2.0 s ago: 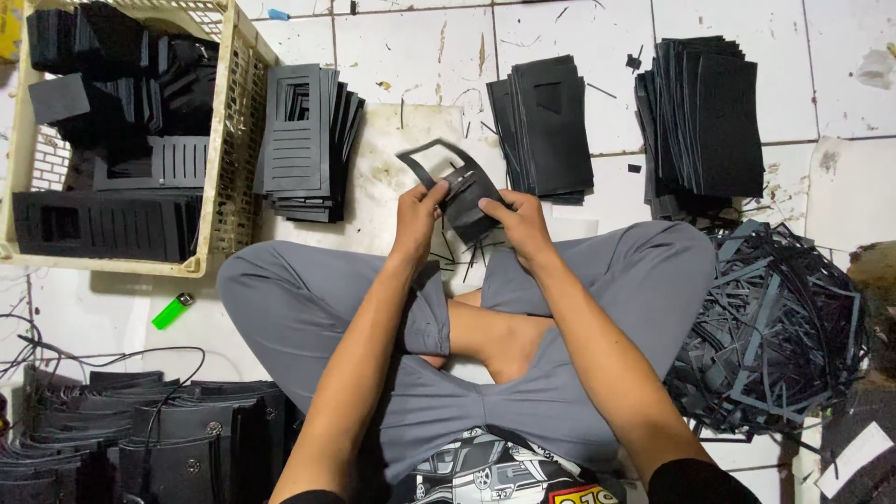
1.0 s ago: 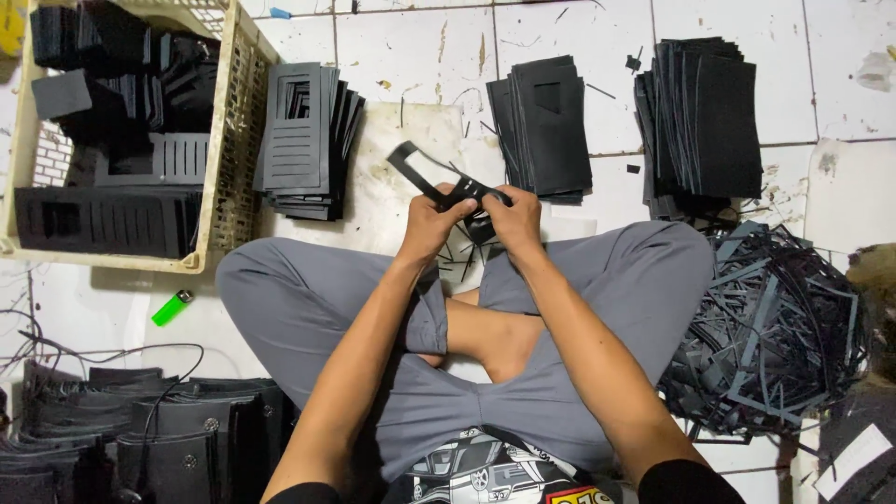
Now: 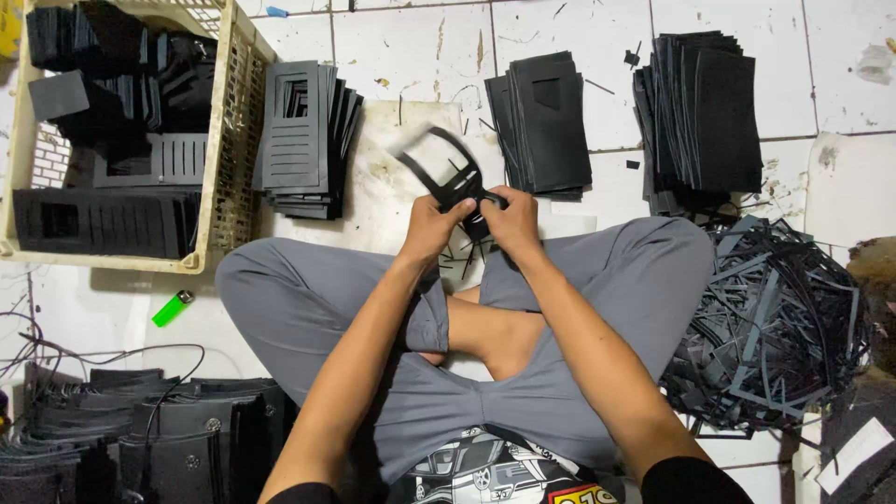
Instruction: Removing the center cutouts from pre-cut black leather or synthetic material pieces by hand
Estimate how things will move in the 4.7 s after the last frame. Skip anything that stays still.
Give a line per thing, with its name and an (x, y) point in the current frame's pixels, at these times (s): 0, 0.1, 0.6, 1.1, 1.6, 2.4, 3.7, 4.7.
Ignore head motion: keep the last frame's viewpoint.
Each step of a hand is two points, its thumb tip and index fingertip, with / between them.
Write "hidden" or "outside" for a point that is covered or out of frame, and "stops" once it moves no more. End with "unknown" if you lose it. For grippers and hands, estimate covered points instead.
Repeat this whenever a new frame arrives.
black slotted leather panel with window: (451, 182) (447, 181) (456, 191) (451, 188) (443, 187) (469, 173) (449, 169) (449, 173)
left hand: (476, 200)/(471, 202) (467, 195)/(462, 198) (468, 193)/(462, 200) (456, 191)/(452, 192) (469, 200)/(464, 197) (438, 172)/(442, 178) (440, 185)/(448, 183) (437, 182)/(445, 177)
right hand: (486, 203)/(481, 201) (484, 201)/(480, 201) (480, 199)/(479, 201) (481, 197)/(482, 206) (481, 206)/(479, 207) (492, 184)/(486, 164) (453, 222)/(452, 220) (470, 197)/(469, 192)

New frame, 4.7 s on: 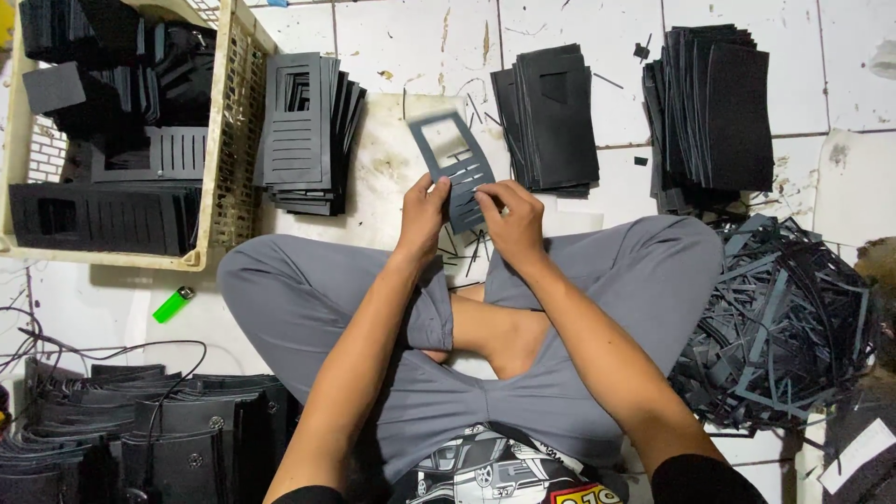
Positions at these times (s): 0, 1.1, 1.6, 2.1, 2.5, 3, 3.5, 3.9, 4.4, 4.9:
black slotted leather panel with window: (456, 171) (471, 175) (470, 181) (461, 172) (465, 172) (467, 162) (459, 167) (423, 205) (311, 130) (311, 130)
left hand: (444, 179)/(451, 174) (477, 214)/(477, 206) (479, 209)/(477, 214) (451, 170)/(461, 175) (449, 168)/(462, 161) (436, 169)/(458, 171) (438, 177)/(446, 166) (387, 209)/(387, 188) (245, 133)/(237, 107) (348, 171)/(356, 160)
right hand: (477, 195)/(476, 191) (491, 197)/(487, 198) (487, 196)/(484, 195) (520, 183)/(520, 197) (499, 193)/(499, 169) (472, 213)/(458, 201) (501, 187)/(494, 173) (448, 215)/(451, 191) (342, 146)/(342, 134) (481, 277)/(479, 277)

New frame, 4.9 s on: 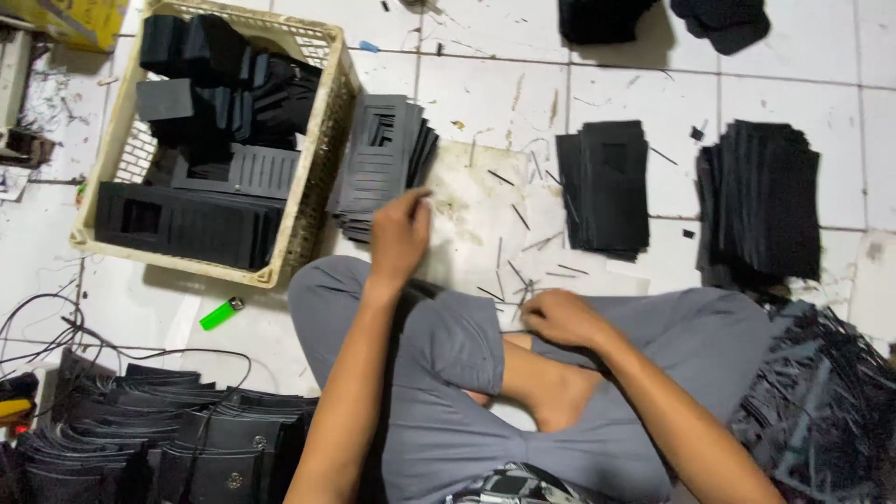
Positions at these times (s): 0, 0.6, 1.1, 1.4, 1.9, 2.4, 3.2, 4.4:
left hand: (424, 205)/(432, 196) (500, 305)/(512, 283) (506, 295)/(501, 290) (509, 303)/(499, 298) (516, 300)/(513, 287) (532, 276)/(552, 259) (516, 230)/(530, 226) (521, 230)/(529, 223)
right hand: (528, 320)/(523, 318) (540, 284)/(550, 259) (528, 295)/(524, 274) (528, 297)/(524, 279) (529, 305)/(525, 288) (517, 311)/(513, 305) (595, 222)/(633, 212) (615, 203)/(632, 198)

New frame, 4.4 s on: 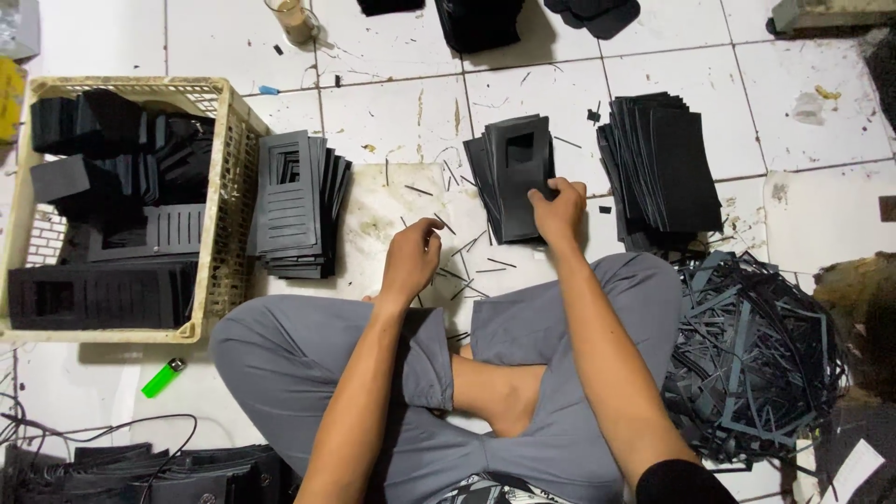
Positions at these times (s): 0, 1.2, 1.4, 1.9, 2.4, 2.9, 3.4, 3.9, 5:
black slotted leather panel with window: (524, 175) (512, 205) (499, 250) (470, 221) (445, 223) (462, 241) (427, 224) (477, 238) (429, 260)
left hand: (433, 238)/(442, 229) (444, 231)/(446, 226) (465, 226)/(442, 207) (434, 209)/(450, 217) (408, 195)/(429, 208) (416, 212)/(412, 242) (404, 212)/(413, 226) (454, 245)/(455, 256) (422, 217)/(426, 245)
right hand: (533, 193)/(550, 184) (545, 204)/(543, 212) (549, 216)/(538, 228) (513, 213)/(510, 219) (461, 252)/(461, 240) (479, 228)/(475, 224) (492, 218)/(488, 236) (520, 198)/(510, 193) (544, 186)/(523, 208)

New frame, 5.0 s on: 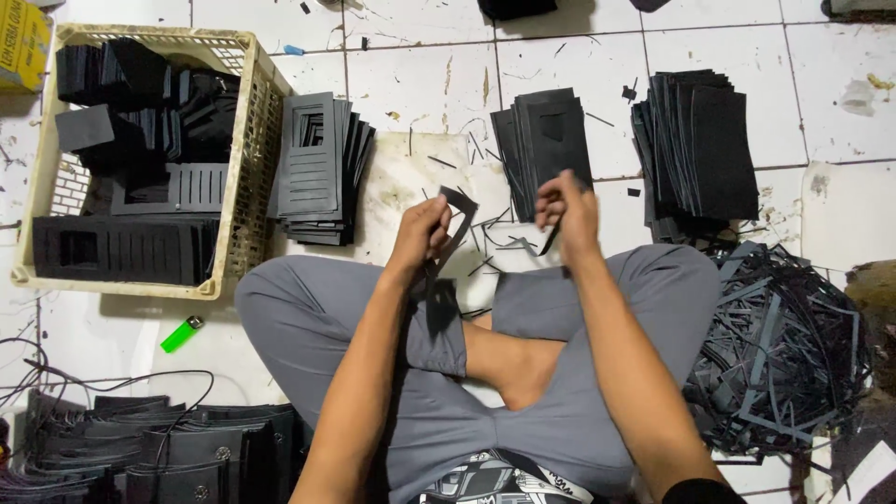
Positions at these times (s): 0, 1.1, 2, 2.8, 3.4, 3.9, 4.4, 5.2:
black slotted leather panel with window: (445, 241) (469, 220) (473, 224) (464, 216) (460, 209) (467, 213) (454, 205) (454, 203)
left hand: (439, 197)/(442, 226) (469, 216)/(465, 211) (473, 218)/(467, 219) (465, 211)/(462, 210) (487, 224)/(478, 226) (478, 210)/(469, 214) (479, 219)/(470, 216) (482, 218)/(472, 215)
right hand: (567, 171)/(543, 192) (490, 222)/(488, 218) (490, 221)/(489, 219) (488, 218)/(487, 219) (492, 225)/(489, 225) (486, 219)/(486, 218) stops

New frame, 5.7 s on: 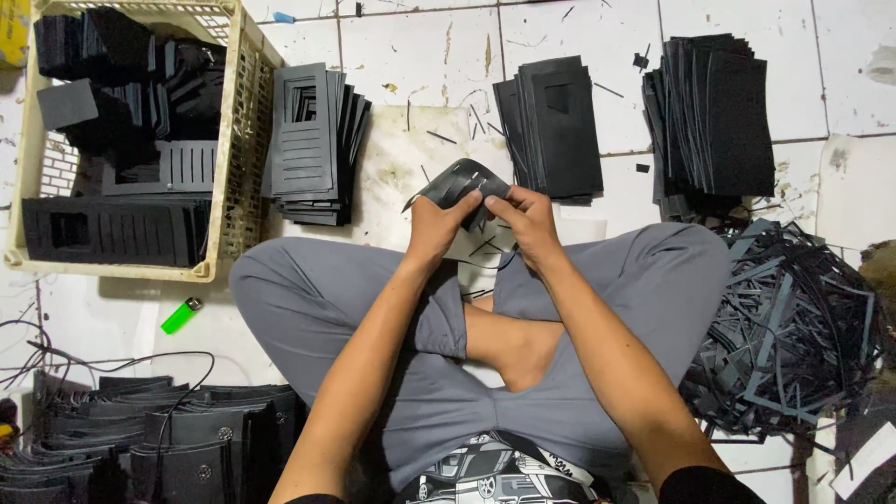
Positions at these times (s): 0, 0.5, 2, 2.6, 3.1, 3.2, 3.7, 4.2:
left hand: (489, 185)/(471, 193) (476, 192)/(468, 198) (437, 173)/(447, 167) (470, 186)/(463, 165) (455, 183)/(444, 163) (455, 181)/(446, 161) (479, 193)/(476, 185) (445, 182)/(447, 155)
right hand: (487, 199)/(489, 206) (509, 194)/(506, 197) (451, 262)/(434, 253) (496, 197)/(500, 180) (458, 263)/(459, 264) (468, 250)/(477, 255) (507, 198)/(504, 184) (508, 206)/(503, 183)

